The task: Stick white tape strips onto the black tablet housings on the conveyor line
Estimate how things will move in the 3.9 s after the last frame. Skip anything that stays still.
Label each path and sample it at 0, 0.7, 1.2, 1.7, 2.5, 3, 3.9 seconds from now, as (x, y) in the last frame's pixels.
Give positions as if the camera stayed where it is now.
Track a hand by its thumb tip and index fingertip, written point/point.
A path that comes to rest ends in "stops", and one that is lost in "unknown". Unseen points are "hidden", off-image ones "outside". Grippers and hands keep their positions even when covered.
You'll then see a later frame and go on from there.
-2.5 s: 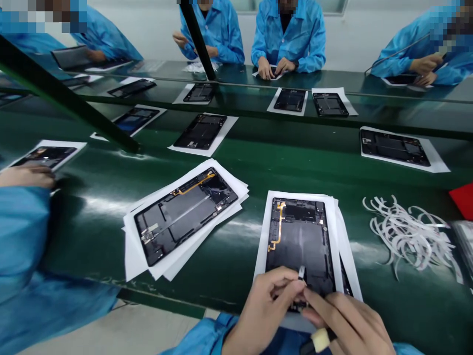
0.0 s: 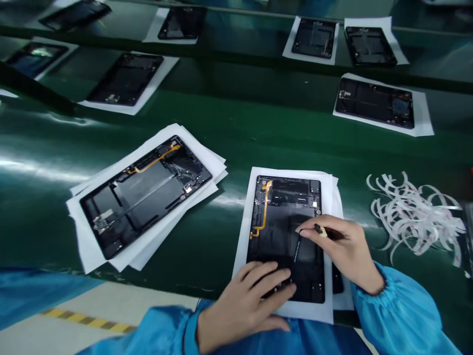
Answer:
black tweezers with yellowish tape: (322, 231) (303, 214) (299, 214) (297, 214) (297, 214) (296, 214) (327, 218)
white backing sheet: (245, 230) (245, 230) (245, 230) (245, 230) (245, 230) (245, 230) (242, 242)
thin black flex cable: (297, 249) (293, 238) stops
left hand: (294, 323)/(294, 281) (286, 311)/(293, 288) (287, 310)/(294, 288) (287, 312)/(293, 289) (288, 311)/(294, 289) (287, 316)/(292, 289) (253, 207)/(251, 202)
right hand: (301, 230)/(299, 233) (304, 213)/(293, 212) (307, 215)/(293, 211) (305, 216)/(292, 210) (305, 215)/(291, 209) (303, 216)/(291, 210) (323, 211)/(319, 208)

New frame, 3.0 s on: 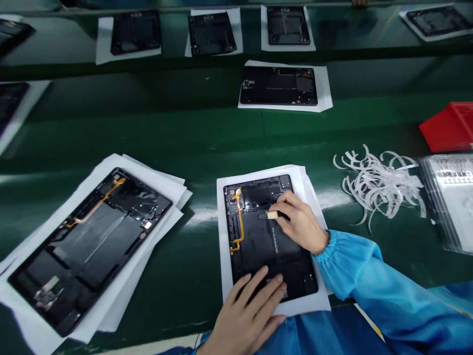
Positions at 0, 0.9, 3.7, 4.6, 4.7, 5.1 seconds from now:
black tweezers with yellowish tape: (273, 215) (300, 211) (335, 195) (326, 198) (328, 196) (323, 195)
black tablet housing: (268, 240) (270, 243) (86, 95) stops
white backing sheet: (225, 244) (225, 262) (49, 116) stops
left hand: (286, 319)/(285, 290) (225, 223)/(222, 217) (289, 278)/(291, 263) (279, 203)/(283, 208) stops
right hand: (281, 214)/(267, 212) (295, 206)/(291, 203) (321, 196)/(317, 196) (305, 196)/(307, 197) (305, 194)/(307, 194) (300, 193)/(302, 195)

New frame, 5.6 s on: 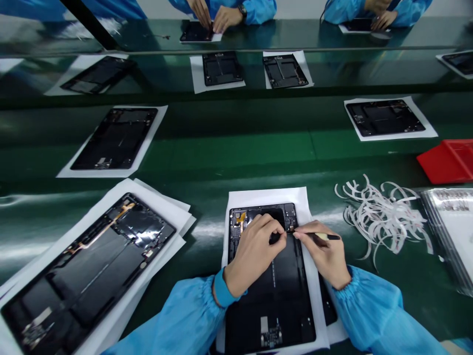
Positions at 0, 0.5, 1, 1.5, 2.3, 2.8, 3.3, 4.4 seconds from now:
black tweezers with yellowish tape: (319, 236) (326, 230) (274, 230) outside outside (309, 269) (441, 251) (283, 242)
white tape liner strip: hidden hidden hidden (272, 331) (282, 319) (289, 295) (416, 213) hidden
thin black flex cable: (273, 275) (273, 275) (273, 275) outside (286, 346) (264, 352) outside (273, 275)
left hand: (279, 233)/(283, 238) (281, 232)/(283, 235) (257, 309)/(254, 323) outside/(276, 340) (282, 340)/(295, 345) unknown
right hand: (297, 233)/(296, 235) (315, 225)/(312, 230) (273, 233)/(270, 228) outside outside/(284, 329) (314, 272)/(297, 265) (438, 247)/(448, 215) (269, 244)/(269, 243)

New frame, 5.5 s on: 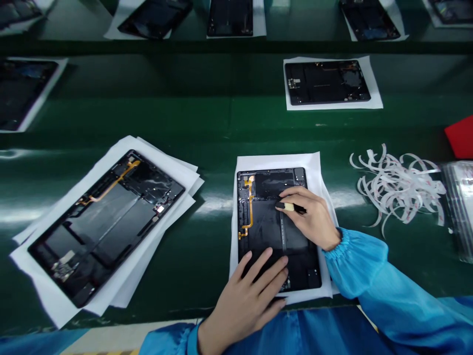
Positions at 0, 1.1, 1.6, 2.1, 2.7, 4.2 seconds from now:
black tweezers with yellowish tape: (290, 207) (286, 205) (286, 205) (286, 205) (295, 198) hidden
black tablet housing: (276, 229) (276, 229) (276, 229) (276, 229) (276, 229) (138, 76)
white backing sheet: (277, 161) (277, 161) (277, 161) (277, 161) (277, 161) (163, 32)
thin black flex cable: (283, 233) (282, 229) (282, 229) (282, 229) (282, 217) hidden
left hand: (287, 301)/(288, 273) (289, 301)/(289, 272) (289, 300)/(289, 273) (289, 300)/(288, 273) (295, 289)/(284, 238) (120, 46)/(109, 39)
right hand: (282, 205)/(277, 206) (287, 203)/(277, 204) (287, 204)/(277, 204) (287, 203)/(276, 203) (289, 198)/(286, 185) unknown

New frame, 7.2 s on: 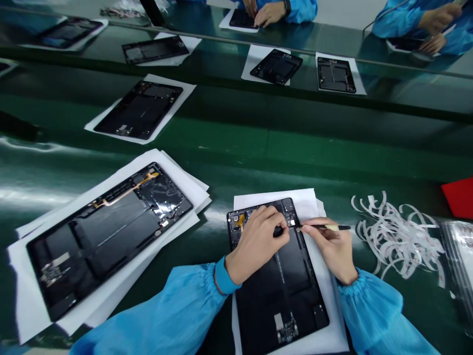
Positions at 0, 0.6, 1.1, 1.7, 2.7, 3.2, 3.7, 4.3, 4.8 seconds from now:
black tweezers with yellowish tape: (327, 228) (323, 228) (328, 226) (325, 227) (275, 231) (289, 285) outside outside (318, 284)
white tape liner strip: hidden hidden hidden hidden hidden hidden (298, 308) (297, 309) (298, 297)
thin black flex cable: (280, 270) (280, 270) (280, 270) (280, 270) (280, 270) (288, 292) (299, 320) (301, 317) (283, 317)
left hand: (283, 228)/(284, 232) (282, 228)/(284, 232) (283, 228)/(286, 228) (283, 227)/(286, 228) (241, 281)/(230, 253) unknown
right hand: (303, 225)/(303, 225) (300, 226)/(300, 227) (306, 225)/(307, 226) (303, 228)/(300, 229) (275, 233)/(269, 229) unknown

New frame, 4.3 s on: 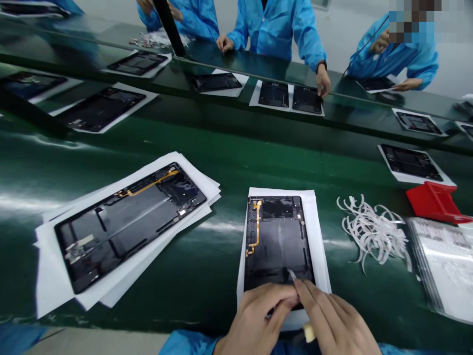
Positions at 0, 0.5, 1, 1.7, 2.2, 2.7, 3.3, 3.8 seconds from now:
black tweezers with yellowish tape: (307, 333) (309, 261) (402, 255) (305, 232) (299, 225) (289, 227) stops
white tape liner strip: (293, 276) (293, 272) (388, 231) hidden hidden hidden hidden hidden
thin black flex cable: (296, 291) (281, 288) (264, 284) (285, 254) (285, 255) (281, 256) stops
right hand: (314, 315)/(292, 288) (318, 263)/(298, 253) (405, 258)/(390, 232) (286, 233)/(288, 214) (284, 227)/(284, 228) (284, 225)/(278, 225) (288, 227)/(278, 226) (288, 227)/(278, 226)

